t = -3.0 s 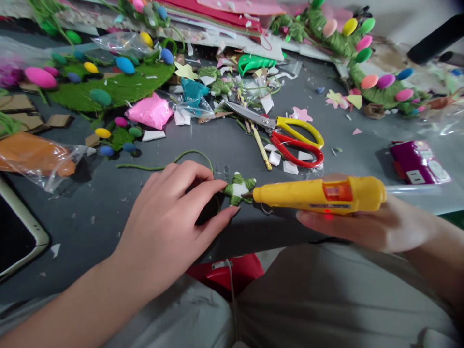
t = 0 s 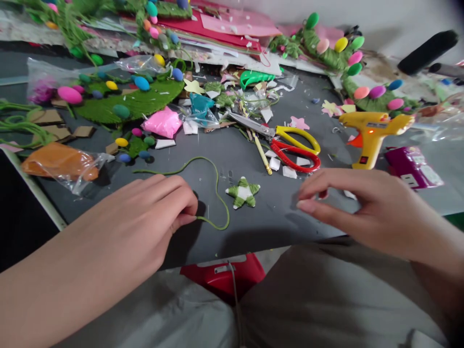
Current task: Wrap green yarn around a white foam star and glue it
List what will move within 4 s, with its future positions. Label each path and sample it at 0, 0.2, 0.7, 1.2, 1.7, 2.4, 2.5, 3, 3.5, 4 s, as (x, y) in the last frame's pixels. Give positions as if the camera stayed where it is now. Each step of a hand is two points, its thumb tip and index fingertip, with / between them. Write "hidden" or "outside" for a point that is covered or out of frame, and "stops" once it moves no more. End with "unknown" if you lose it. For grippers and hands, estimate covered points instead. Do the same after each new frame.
white foam star wrapped in green yarn: (243, 192) (243, 192) (243, 192) (243, 192) (243, 192) (244, 191) (244, 188) (247, 188) (251, 192) (254, 197)
green yarn strand: (212, 163) (216, 173) (246, 234) (261, 222) (255, 224) (268, 226) (270, 226) (272, 222) (273, 224) (273, 233)
left hand: (187, 209)/(187, 223) (208, 239)/(228, 253) (203, 211)/(226, 188) (218, 222)/(247, 206) (236, 223)/(253, 220) (233, 207)/(233, 192) (235, 206)/(232, 189) (243, 210)/(236, 194) (246, 208)/(242, 197) (261, 213)/(252, 183)
right hand: (301, 211)/(301, 201) (273, 287)/(240, 219) (290, 285)/(288, 288) (335, 217)/(324, 195) (264, 230)/(258, 233) (266, 210)/(266, 213) (266, 210)/(269, 214) (267, 198)/(268, 201) (269, 196)/(272, 200) (270, 208)/(270, 213)

